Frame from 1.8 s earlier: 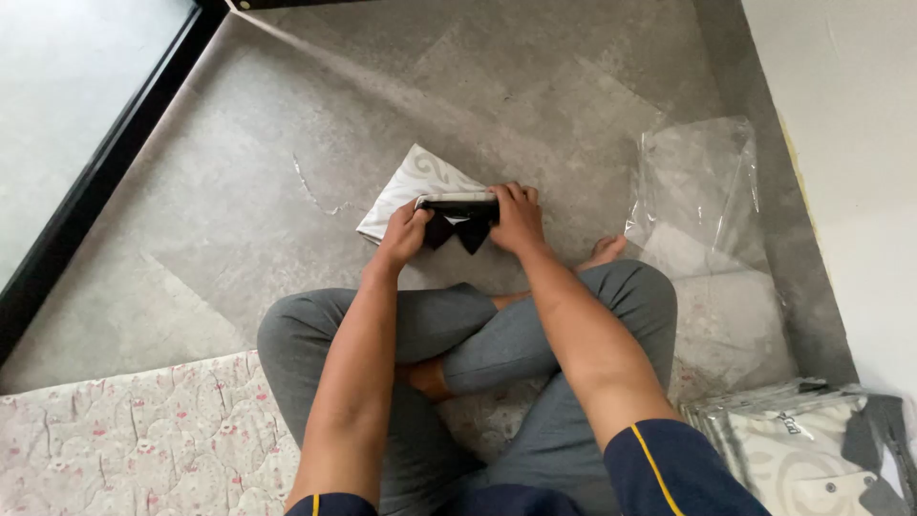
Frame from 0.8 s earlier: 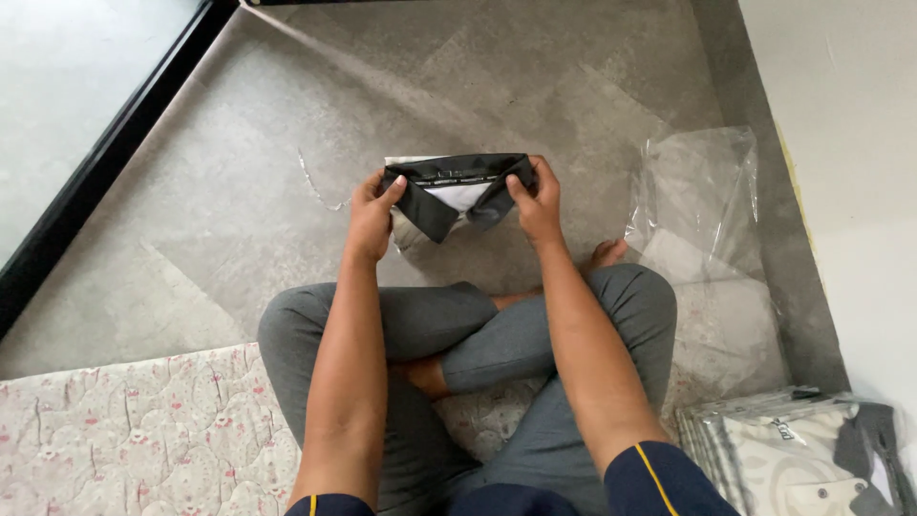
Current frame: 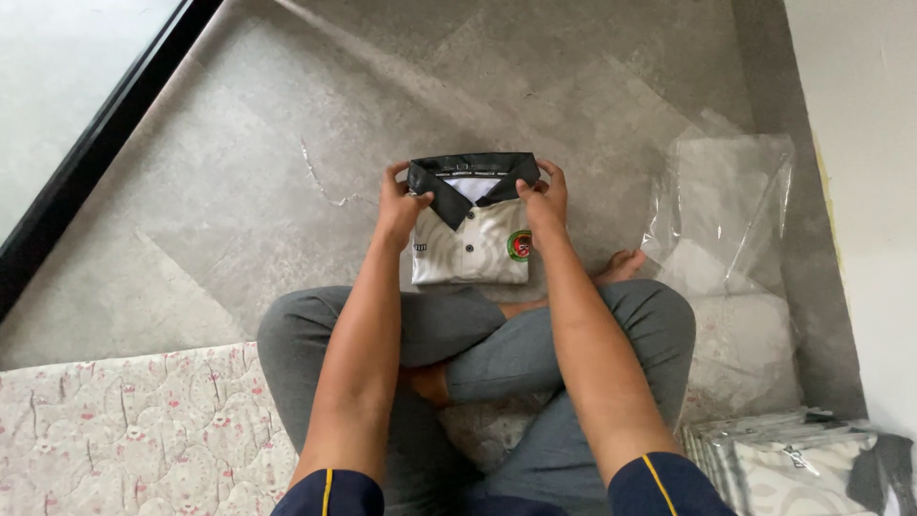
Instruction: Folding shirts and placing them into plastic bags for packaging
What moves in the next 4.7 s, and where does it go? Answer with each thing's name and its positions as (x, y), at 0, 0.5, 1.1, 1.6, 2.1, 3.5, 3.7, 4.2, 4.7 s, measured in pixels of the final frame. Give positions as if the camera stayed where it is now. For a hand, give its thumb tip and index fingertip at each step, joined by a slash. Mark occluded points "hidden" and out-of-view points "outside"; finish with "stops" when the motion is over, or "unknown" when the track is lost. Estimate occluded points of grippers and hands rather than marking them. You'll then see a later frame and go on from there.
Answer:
left hand: (432, 195)/(406, 164) (463, 212)/(457, 181) (474, 218)/(478, 206) (470, 216)/(476, 201) (469, 225)/(472, 202) (422, 233)/(402, 214) (434, 218)/(419, 204) (610, 225)/(611, 216) (732, 275)/(721, 237)
right hand: (519, 178)/(537, 159) (483, 202)/(485, 156) (500, 221)/(491, 214) (486, 211)/(490, 180) (483, 219)/(507, 176) (525, 207)/(540, 182) (527, 201)/(546, 183) (765, 226)/(774, 208) (701, 366)/(718, 352)

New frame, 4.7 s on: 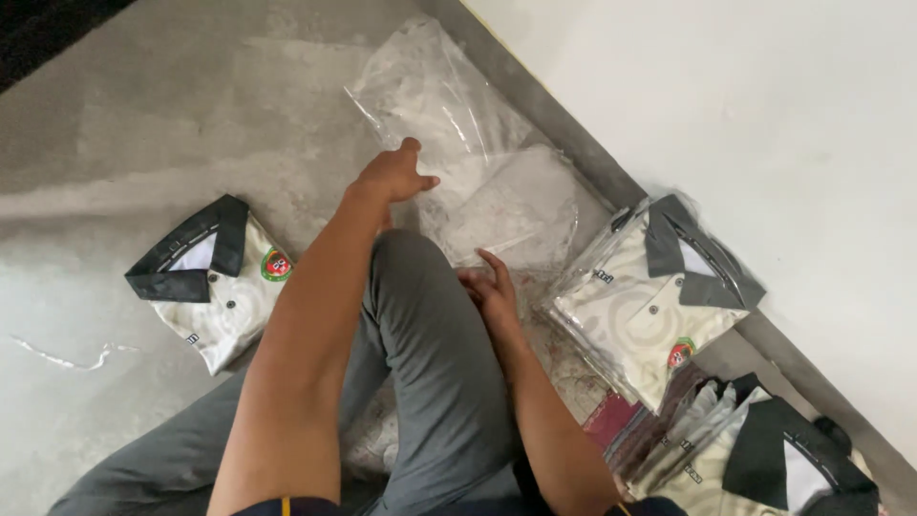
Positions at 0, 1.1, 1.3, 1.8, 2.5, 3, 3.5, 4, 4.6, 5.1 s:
clear plastic bag: (509, 212) (302, 134) (224, 167) (28, 329) outside outside outside stops
left hand: (436, 180)/(415, 150) (266, 175)/(240, 156) (166, 231)/(147, 225) (126, 378)/(107, 360) (136, 359)/(92, 320) (177, 360)/(133, 343) (152, 361)/(113, 353) (231, 364)/(219, 341) (215, 347)/(210, 330) (231, 346)/(224, 329)
right hand: (466, 275)/(479, 249) (443, 209)/(443, 191) (361, 213)/(357, 185) (168, 308)/(148, 271) (222, 322)/(203, 281) (218, 339)/(188, 294) (227, 352)/(190, 323) (202, 351)/(164, 323) (198, 314)/(171, 295) (211, 325)/(203, 289)

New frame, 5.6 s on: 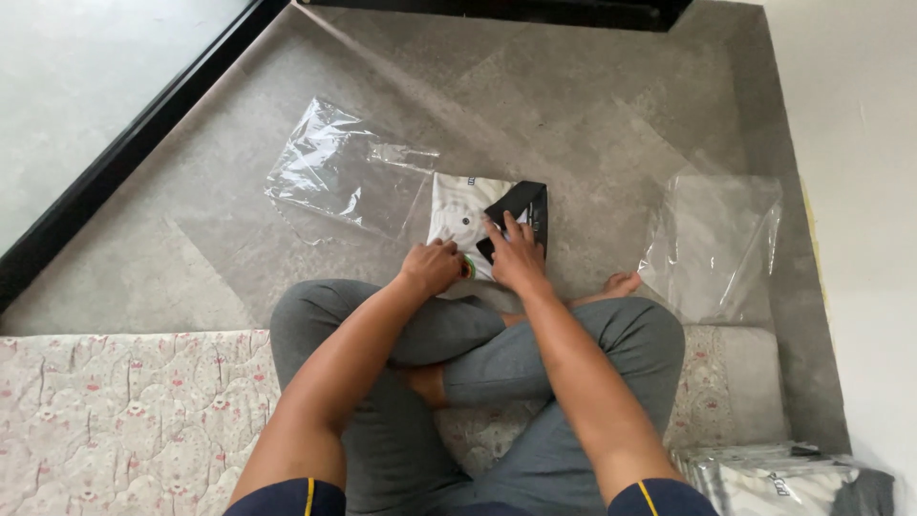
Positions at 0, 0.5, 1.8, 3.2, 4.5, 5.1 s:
clear plastic bag: (350, 168) (350, 168) (350, 168) (350, 168) (350, 168) (376, 157)
left hand: (457, 276)/(458, 262) (443, 247)/(425, 227) (456, 250)/(429, 235) (473, 242)/(460, 235) (439, 229)/(437, 221) (403, 211)/(405, 209)
right hand: (494, 255)/(487, 223) (496, 238)/(506, 207) (497, 246)/(523, 237) (479, 238)/(496, 231) (482, 248)/(492, 236) (482, 248)/(488, 235)

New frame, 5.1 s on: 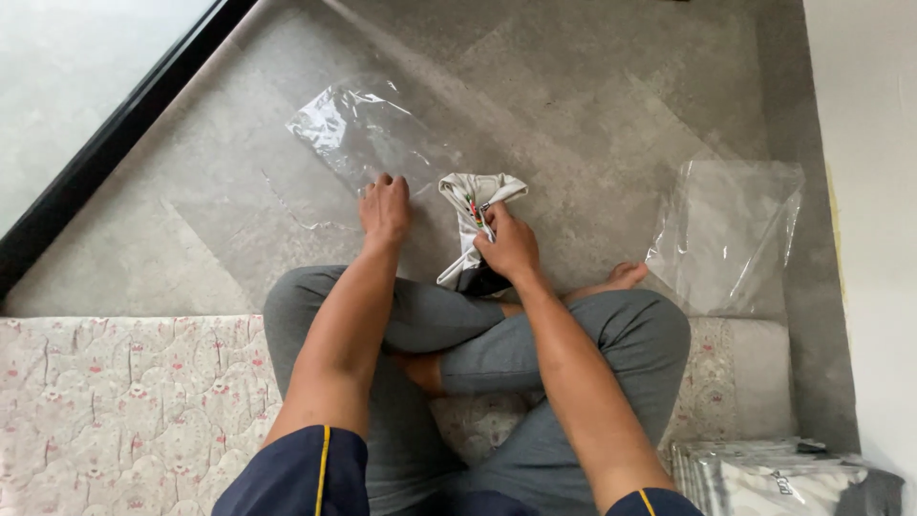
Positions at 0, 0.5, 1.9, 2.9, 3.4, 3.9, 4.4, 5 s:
folded white polo shirt with black collar: (477, 229) (466, 222) (489, 206) (497, 210) (491, 201) (501, 203) (507, 193) (503, 200)
clear plastic bag: (370, 139) (441, 136) (510, 155) (508, 181) (520, 169) (521, 171) (523, 165) (517, 174)
left hand: (399, 196)/(402, 194) (429, 177)/(431, 169) (476, 194)/(448, 153) (484, 220)/(468, 204) (444, 164)/(488, 189) (480, 198)/(474, 201) (453, 173)/(474, 192) (484, 208)/(472, 210)
right hand: (479, 235)/(486, 222) (470, 246)/(470, 228) (493, 211)/(504, 201) (506, 204)/(517, 199) (506, 193)/(514, 187) (514, 198)/(527, 192) (523, 190)/(525, 187) (514, 196)/(525, 187)

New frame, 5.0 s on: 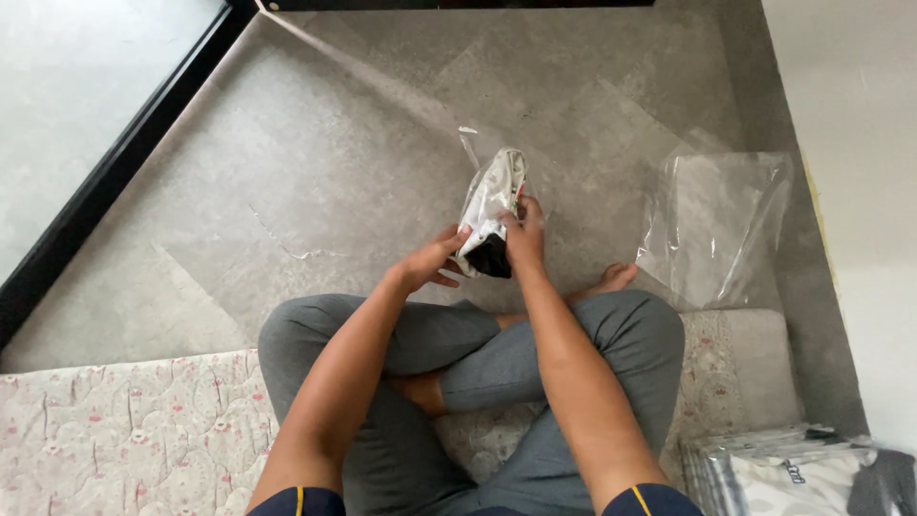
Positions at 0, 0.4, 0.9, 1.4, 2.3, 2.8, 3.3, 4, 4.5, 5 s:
folded white polo shirt with black collar: (491, 214) (502, 207) (511, 204) (476, 213) (475, 228) (476, 227) (484, 221) (475, 217) stops
clear plastic bag: (502, 189) (507, 186) (513, 196) (479, 205) (475, 227) stops
left hand: (472, 225)/(461, 227) (473, 233)/(470, 227) (478, 240)/(474, 225) (424, 184)/(446, 183) (454, 200)/(436, 210) (455, 207)/(431, 205) (465, 211)/(435, 205) stops
right hand: (502, 209)/(512, 200) (512, 203)/(523, 196) (526, 202)/(537, 200) (486, 214)/(495, 206) (483, 239)/(488, 227) (480, 239)/(469, 217) (490, 224)/(485, 208) (463, 217)/(490, 203) (500, 235)/(495, 213) (477, 250)/(503, 203)

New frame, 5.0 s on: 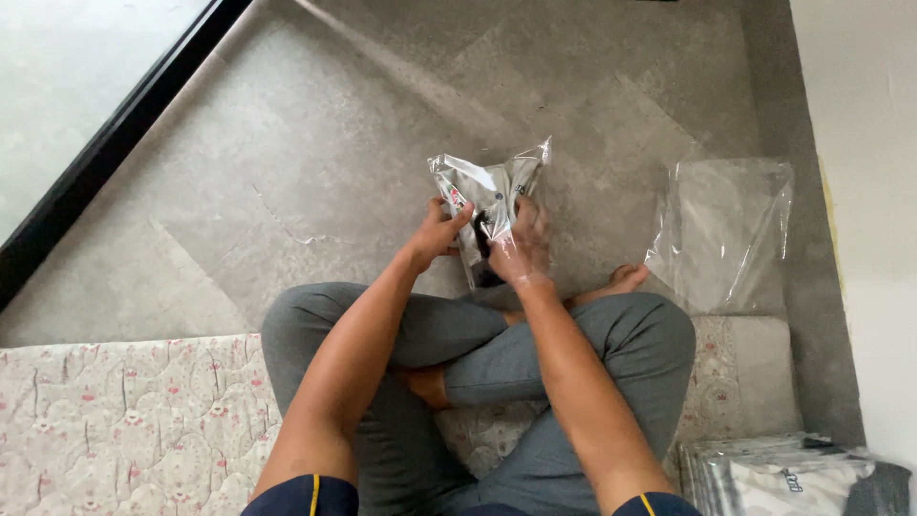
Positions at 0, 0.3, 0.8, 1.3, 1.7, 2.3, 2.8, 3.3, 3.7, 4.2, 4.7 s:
folded white polo shirt with black collar: (487, 215) (490, 218) (496, 220) (496, 221) (494, 217) (491, 219) (491, 212) (493, 206) (494, 204) (501, 195) (503, 188)
clear plastic bag: (490, 215) (492, 217) (495, 219) (495, 218) (492, 217) (490, 219) (489, 212) (493, 206) (494, 204) (503, 195) (505, 188)
left hand: (476, 202)/(447, 200) (471, 213)/(442, 201) (464, 222)/(441, 204) (467, 224)/(442, 203) (465, 227)/(447, 205) (459, 221)/(435, 206) (470, 222)/(441, 206) (459, 213)/(421, 201) (447, 271)/(418, 221) (443, 242)/(427, 218) (458, 235)/(453, 235)
right hand: (486, 244)/(515, 197) (486, 237)/(488, 222) (476, 280)/(464, 240) (476, 241)/(515, 211) (485, 226)/(522, 201) (463, 265)/(483, 223) (459, 256)/(475, 220) (459, 279)/(470, 233) (472, 270)/(472, 225) (474, 256)/(481, 214) (483, 244)/(482, 209)

